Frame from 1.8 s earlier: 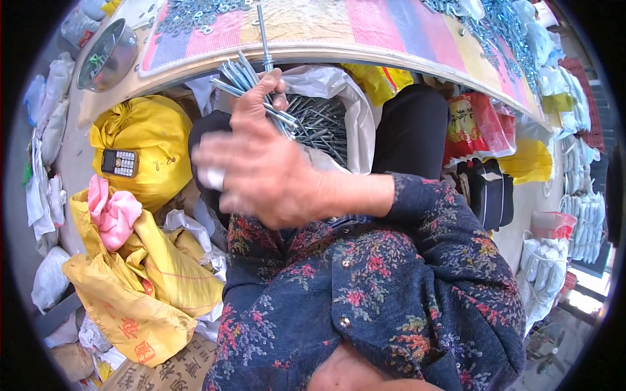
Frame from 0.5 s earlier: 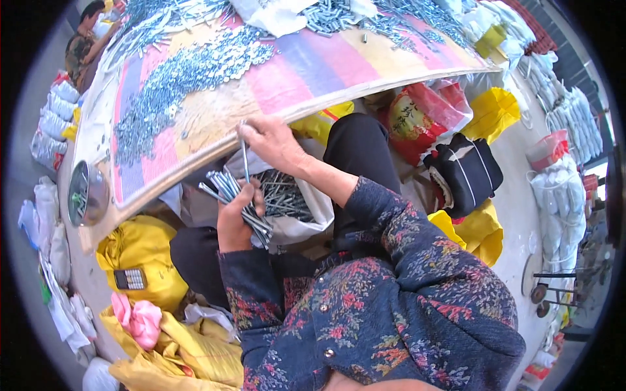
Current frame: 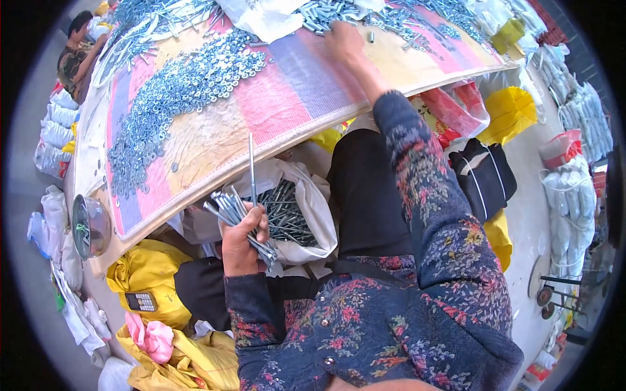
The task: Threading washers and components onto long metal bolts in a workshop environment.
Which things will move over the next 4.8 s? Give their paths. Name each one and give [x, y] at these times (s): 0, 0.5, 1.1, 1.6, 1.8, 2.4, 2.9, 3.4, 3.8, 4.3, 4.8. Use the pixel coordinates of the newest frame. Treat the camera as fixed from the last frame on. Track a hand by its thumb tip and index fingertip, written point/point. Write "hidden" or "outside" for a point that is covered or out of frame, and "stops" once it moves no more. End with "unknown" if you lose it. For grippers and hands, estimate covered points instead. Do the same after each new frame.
bundle of long metal bolts: [243, 223] [246, 217] [221, 223] [200, 244] [201, 237] [196, 233] [199, 224] [210, 218] [220, 213] [225, 214] [230, 211]
long metal bolt: [252, 170] [251, 162] [221, 166] [174, 201] [179, 195] [169, 191] [185, 182] [199, 175] [214, 164] [220, 159] [230, 160]
short metal sleeve: hidden [307, 48] [224, 172] hidden hidden hidden hidden hidden hidden hidden hidden
left hand: [256, 209]/[255, 206] [258, 196]/[259, 194] [224, 205]/[229, 200] [189, 225]/[199, 211] [200, 215]/[203, 207] [193, 211]/[194, 206] [207, 204]/[209, 202] [218, 200]/[221, 197] [231, 195]/[230, 189] [239, 193]/[237, 190] [245, 196]/[244, 193]
right hand: [316, 33]/[326, 33] [298, 41]/[300, 40] [216, 167]/[218, 163] [177, 164]/[177, 151] [174, 157]/[181, 147] [182, 187]/[174, 179] [177, 117]/[189, 116] [201, 114]/[206, 110] [208, 133]/[211, 138] [261, 69]/[265, 61] [233, 105]/[244, 107]

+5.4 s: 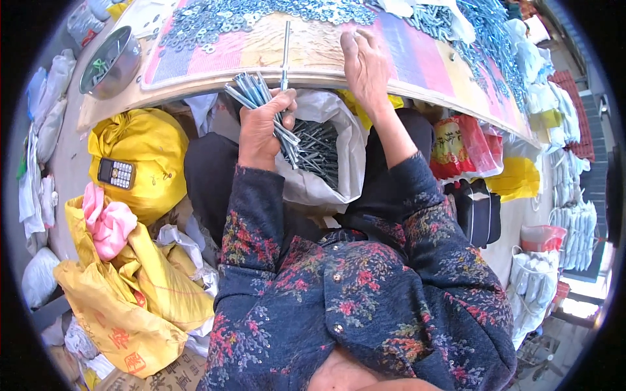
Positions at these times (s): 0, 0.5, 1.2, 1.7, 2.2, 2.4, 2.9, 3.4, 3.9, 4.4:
bundle of long metal bolts: [264, 109] [256, 106] [254, 104] [257, 112] [273, 121] [288, 128] [293, 126] [294, 119] [270, 116] [248, 129]
long metal bolt: [286, 55] [268, 48] [268, 47] [299, 68] hidden hidden hidden hidden hidden hidden
long metal bolt: hidden hidden hidden hidden hidden [324, 88] [328, 87] [325, 78] [304, 66] [264, 69]
short metal sleeve: hidden hidden hidden hidden hidden hidden hidden [375, 43] [299, 80] hidden
left hand: [290, 95]/[288, 92] [273, 93]/[273, 87] [278, 92]/[278, 88] [286, 104]/[283, 101] [300, 116]/[304, 112] [310, 118]/[311, 119] [312, 119]/[314, 118] [319, 110]/[316, 111] [291, 102]/[292, 101] [255, 97]/[272, 93]
right hand: [337, 40]/[342, 37] [280, 101]/[282, 78] [274, 119]/[263, 103] [288, 88]/[290, 90] [293, 80]/[294, 87] [341, 50]/[339, 64] [448, 49]/[453, 56] [385, 37]/[377, 39] [302, 72]/[296, 70] [270, 22]/[271, 27]

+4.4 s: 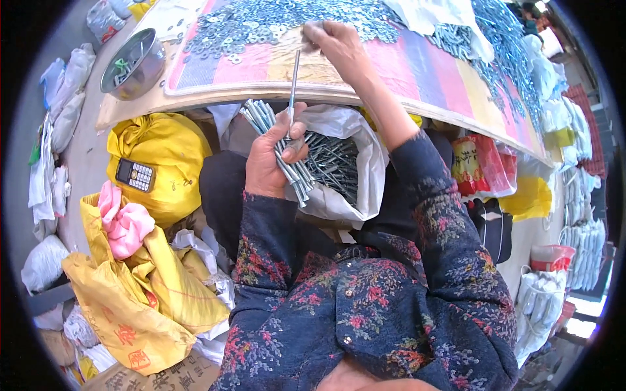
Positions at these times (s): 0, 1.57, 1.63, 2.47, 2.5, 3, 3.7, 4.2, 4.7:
bundle of long metal bolts: [276, 142] [281, 128] [282, 127] [311, 132] [310, 132] [307, 131] [304, 130] [303, 133] [297, 130]
long metal bolt: [294, 83] [296, 75] [299, 75] [341, 88] [344, 85] [341, 85] [338, 86] [339, 86] [323, 75]
left hand: [284, 111]/[301, 108] [303, 108]/[304, 106] [303, 107]/[304, 107] [337, 121]/[333, 120] [338, 119]/[334, 118] [335, 120]/[332, 119] [330, 121]/[329, 120] [330, 122]/[328, 122] [323, 115]/[322, 113]
right hand: [302, 35]/[301, 40] [313, 79]/[311, 63] [317, 47]/[320, 34] [361, 63]/[361, 56] [367, 61]/[366, 51] [397, 48]/[403, 48] [358, 63]/[362, 58] [361, 56]/[363, 64] [380, 50]/[379, 46]

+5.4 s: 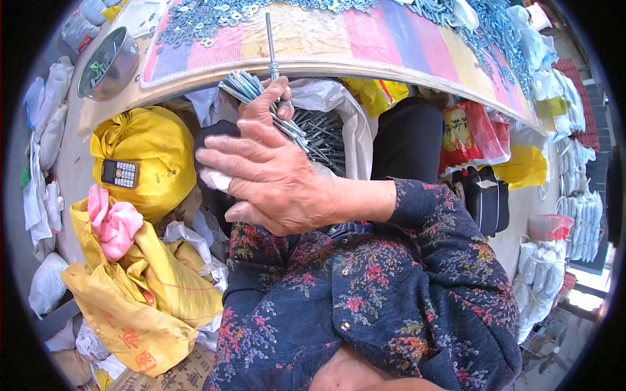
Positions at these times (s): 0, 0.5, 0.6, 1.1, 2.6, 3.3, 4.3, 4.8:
bundle of long metal bolts: [259, 101] [271, 101] [274, 100] [287, 121] [325, 186] [298, 121] [334, 98] [310, 94]
long metal bolt: [271, 46] [294, 43] [302, 45] [305, 64] hidden hidden hidden hidden
long metal bolt: hidden hidden hidden hidden hidden hidden [359, 67] [334, 59]
left hand: [282, 82]/[281, 80] [296, 83]/[295, 81] [303, 87]/[299, 85] [319, 120]/[318, 118] [316, 147]/[334, 143] [311, 107]/[324, 101] [349, 95]/[351, 102] [334, 92]/[332, 91]
right hand: [265, 117]/[259, 99] [304, 59]/[304, 59] [301, 65]/[302, 71] [302, 98]/[308, 79] [356, 125]/[363, 117] [339, 159]/[349, 113] [389, 12]/[387, 18] outside/[386, 3]

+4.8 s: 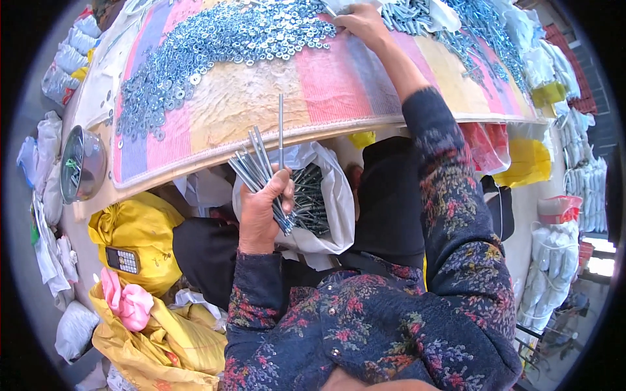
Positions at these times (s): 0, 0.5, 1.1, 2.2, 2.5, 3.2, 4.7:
bundle of long metal bolts: [263, 181] [267, 191] [237, 187] [225, 199] [229, 194] [262, 190] [252, 189]
long metal bolt: [281, 131] [293, 138] [251, 133] [227, 146] [233, 143] [289, 143] [271, 137]
short metal sleeve: hidden [330, 77] [253, 152] hidden hidden hidden hidden
flat metal washer: hidden hidden hidden [239, 95] [243, 95] [298, 113] hidden
left hand: [288, 173]/[287, 169] [289, 175]/[290, 176] [256, 175]/[256, 171] [237, 181]/[244, 174] [244, 176]/[250, 170] [287, 187]/[289, 178] [276, 177]/[274, 171]
right hand: [335, 18]/[339, 21] [337, 68]/[325, 69] [252, 140]/[251, 132] [285, 85]/[283, 75] [249, 91]/[249, 76] [302, 99]/[299, 116] [280, 111]/[284, 108]

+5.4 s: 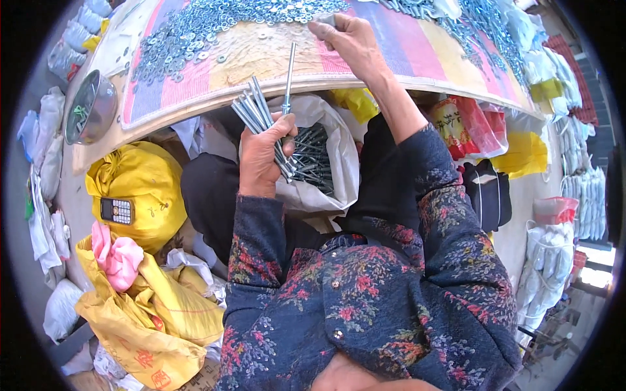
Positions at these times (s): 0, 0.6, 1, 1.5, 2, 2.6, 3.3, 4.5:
bundle of long metal bolts: [264, 127] [250, 126] [215, 111] [229, 122] [239, 129] [264, 143] [280, 132] [235, 150]
long metal bolt: [290, 77] [269, 72] [236, 70] [234, 56] [264, 73] hidden hidden hidden
long metal bolt: hidden hidden hidden hidden hidden [284, 101] [310, 90] [247, 88]
small metal nut: [312, 25] [268, 54] [241, 86] hidden hidden hidden hidden hidden
left hand: [290, 118]/[289, 114] [274, 116]/[275, 113] [252, 110]/[249, 105] [249, 112]/[252, 106] [266, 118]/[267, 116] [289, 128]/[294, 125] [301, 127]/[300, 131] [247, 128]/[255, 122]
right hand: [313, 27]/[319, 35] [290, 29]/[291, 22] [231, 202]/[220, 169] [240, 137]/[235, 118] [259, 106]/[257, 106] [290, 89]/[297, 97] [382, 5]/[389, 7] [239, 102]/[251, 114]

